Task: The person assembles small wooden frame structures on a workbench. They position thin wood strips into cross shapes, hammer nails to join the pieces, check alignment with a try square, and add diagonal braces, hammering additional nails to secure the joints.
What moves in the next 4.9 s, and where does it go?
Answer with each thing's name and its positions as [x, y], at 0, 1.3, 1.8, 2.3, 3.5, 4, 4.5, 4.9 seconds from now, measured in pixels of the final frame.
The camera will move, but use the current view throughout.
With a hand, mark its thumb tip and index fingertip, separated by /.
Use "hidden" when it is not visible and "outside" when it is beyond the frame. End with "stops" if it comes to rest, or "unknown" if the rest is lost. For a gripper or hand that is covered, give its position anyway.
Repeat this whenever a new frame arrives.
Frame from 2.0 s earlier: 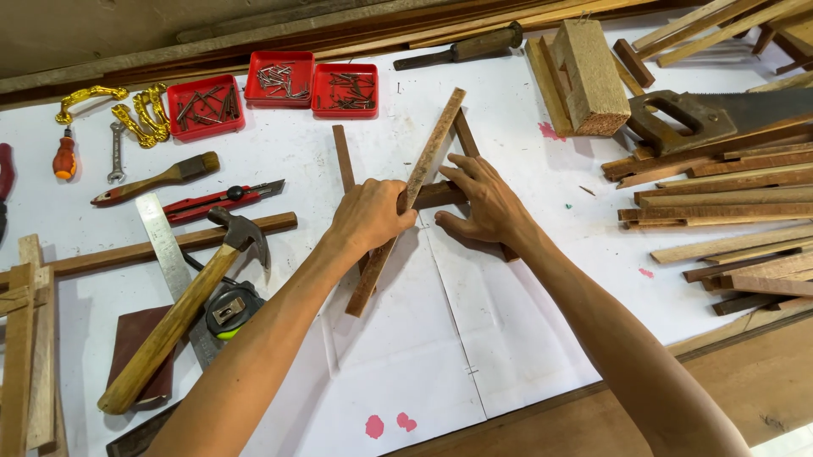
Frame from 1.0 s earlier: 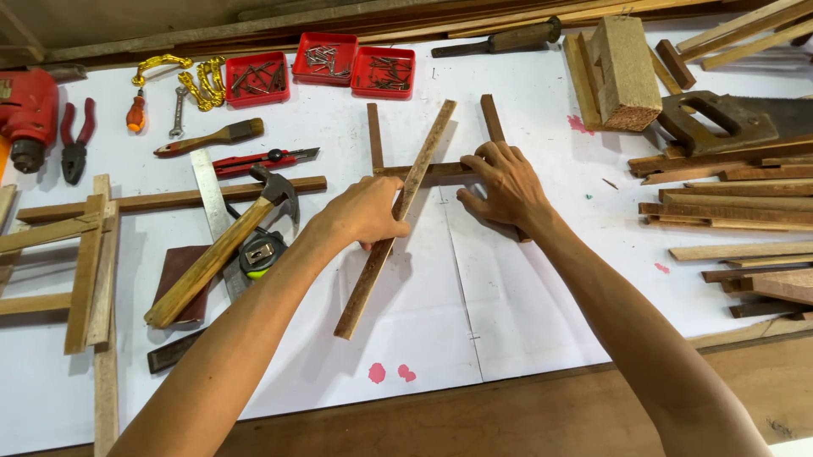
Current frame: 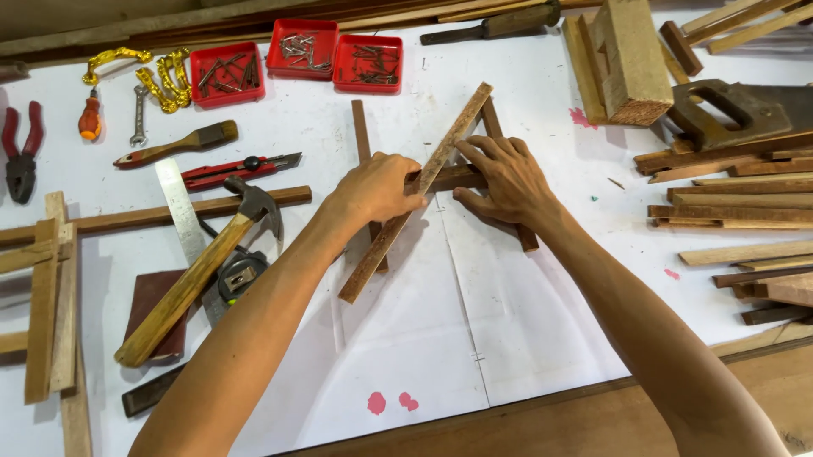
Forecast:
small steel nail: hidden hidden hidden hidden hidden [352, 59] [396, 145] [396, 213]
left hand: [419, 210]/[412, 184] [401, 210]/[404, 178] [351, 150]/[344, 154] [330, 67]/[332, 73] [337, 69]/[343, 74] [350, 70]/[343, 69] [400, 153]/[392, 149] [389, 256]/[376, 244]
right hand: [455, 196]/[460, 142] [453, 201]/[458, 141] [432, 124]/[433, 100] [371, 65]/[368, 56] [370, 66]/[364, 66] [360, 69]/[362, 61] [407, 150]/[406, 145] [405, 219]/[404, 213]

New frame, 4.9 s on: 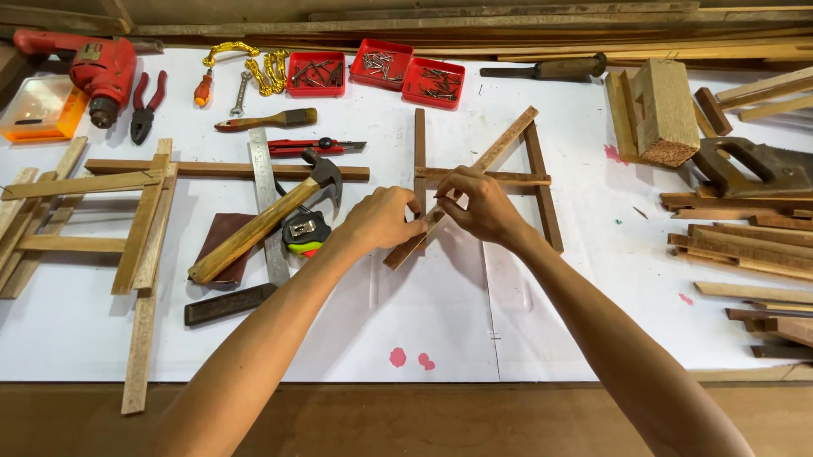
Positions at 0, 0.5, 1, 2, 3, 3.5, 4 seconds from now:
small steel nail: [436, 197] [432, 202] [434, 203] [422, 200] [411, 222] [409, 223] [417, 217]
left hand: [424, 229]/[414, 220] [415, 250]/[416, 229] [410, 236]/[420, 222] [398, 239]/[404, 227] [396, 239]/[400, 230] [397, 234]/[400, 224] [419, 217]/[411, 219]
right hand: [442, 203]/[442, 198] [439, 206]/[440, 202] [440, 204]/[442, 201] [424, 206]/[424, 198] [419, 219]/[419, 215] stops

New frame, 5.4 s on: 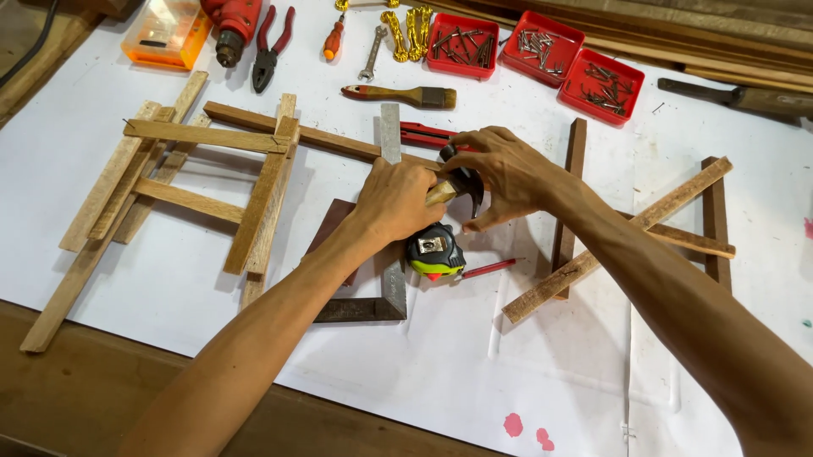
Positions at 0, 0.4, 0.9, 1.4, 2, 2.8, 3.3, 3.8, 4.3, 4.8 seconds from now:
long light-brown wood strip: [619, 239] [619, 239] [619, 239] [616, 236] [613, 236] [603, 238] [605, 236] [597, 238] [602, 237] [611, 232]
claw hammer with wooden handle: [394, 209] [426, 228] [513, 278] [493, 276] [494, 308] [469, 302] [476, 279] [459, 287] [421, 217] [428, 207]
left hand: [440, 211]/[428, 200] [488, 212]/[468, 191] [583, 248]/[545, 249] [564, 274]/[528, 266] [578, 286]/[572, 256] [537, 295]/[526, 272] [550, 272]/[530, 264] [545, 282]/[514, 280] [485, 226]/[480, 204] [557, 299]/[542, 260]
right hand: [470, 232]/[443, 172] [521, 246]/[504, 170] [596, 274]/[594, 235] [562, 259]/[573, 254] [553, 260]/[562, 246] [549, 262]/[562, 252] [552, 263]/[564, 247] [547, 263]/[564, 252] [551, 260]/[569, 252] [552, 258]/[557, 252]

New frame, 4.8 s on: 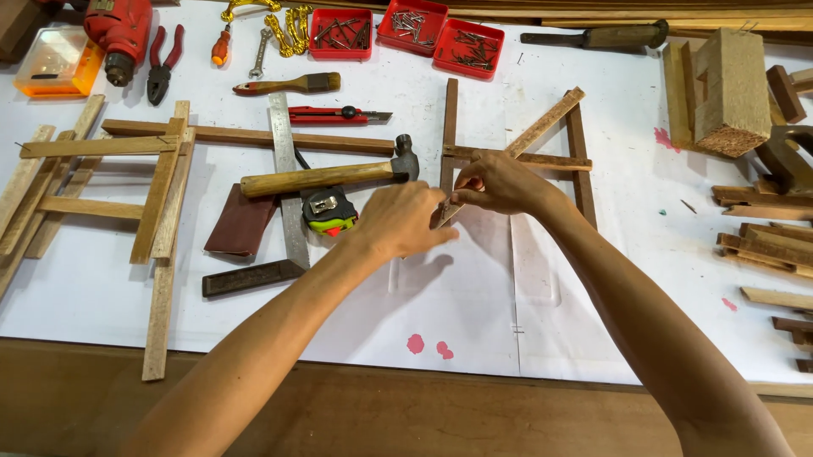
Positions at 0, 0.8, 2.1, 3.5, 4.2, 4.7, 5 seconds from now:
long light-brown wood strip: [499, 165] [497, 168] [466, 194] [468, 196] [470, 194] [492, 172] [496, 172]
left hand: [455, 228]/[438, 198] [495, 203]/[479, 176] [549, 128]/[552, 100] [547, 131]/[556, 102] [562, 128]/[558, 100] [493, 157]/[491, 129] [470, 168]/[464, 142]
right hand: [452, 197]/[460, 193] [507, 183]/[505, 162] [571, 121]/[584, 102] [572, 116]/[589, 93] [579, 116]/[592, 86] [582, 141]/[593, 101] [536, 152]/[538, 123]

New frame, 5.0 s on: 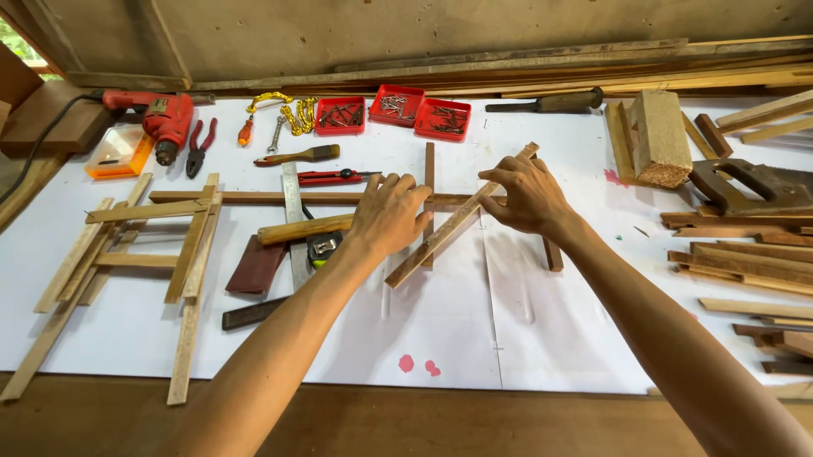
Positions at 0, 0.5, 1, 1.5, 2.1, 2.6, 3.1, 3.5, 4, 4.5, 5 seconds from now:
long light-brown wood strip: [462, 215] [462, 215] [462, 215] [462, 215] [462, 215] [462, 215] [463, 217] [455, 221] [450, 232] stops
small steel nail: hidden hidden hidden hidden [437, 117] [467, 143] [538, 168] [551, 142] [529, 142] [524, 147] [522, 148]
left hand: [429, 216]/[423, 196] [410, 158]/[406, 149] [417, 129]/[415, 127] [425, 120]/[425, 123] [429, 112]/[427, 114] [453, 142]/[446, 138] [498, 185]/[494, 173] [537, 144]/[532, 136] [524, 148]/[518, 146] [521, 156]/[516, 160] [520, 158]/[516, 159]
right hand: [483, 200]/[484, 177] [449, 147]/[451, 131] [443, 128]/[441, 122] [441, 133]/[441, 126] [438, 115]/[437, 113] [471, 141]/[469, 139] [544, 172]/[542, 165] [557, 140]/[556, 135] [534, 139]/[532, 138] [531, 142]/[527, 143] [530, 144]/[527, 145]

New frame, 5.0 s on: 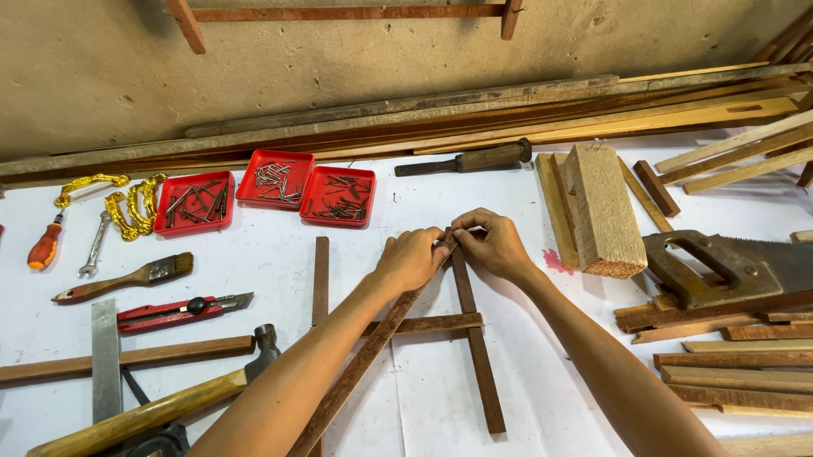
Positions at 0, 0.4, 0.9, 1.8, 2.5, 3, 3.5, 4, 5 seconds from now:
long light-brown wood strip: [379, 340] [381, 332] [381, 332] [366, 348] outside outside stops
dark H-shaped wooden frame: [400, 326] [400, 326] [400, 326] [399, 323] [400, 408] [392, 417] stops
claw hammer with wooden handle: [150, 411] [150, 411] [150, 411] [150, 411] [150, 411] [150, 411] [138, 416] [126, 407] [303, 394]
small steel nail: [450, 232] [457, 227] [458, 230] [456, 299] stops
left hand: [448, 251]/[444, 247] [457, 223]/[436, 242] [454, 233]/[440, 241] [406, 353]/[408, 285] outside/[410, 380] [274, 449]/[265, 402] [182, 417]/[171, 380] [175, 418]/[164, 396] [363, 410]/[346, 381]
right hand: [458, 231]/[455, 230] [455, 231]/[453, 231] [456, 235]/[452, 231] [441, 338]/[442, 317] [450, 438]/[451, 410] [307, 410]/[302, 378] [209, 403]/[194, 385] [188, 412]/[181, 392] [454, 347]/[455, 333]

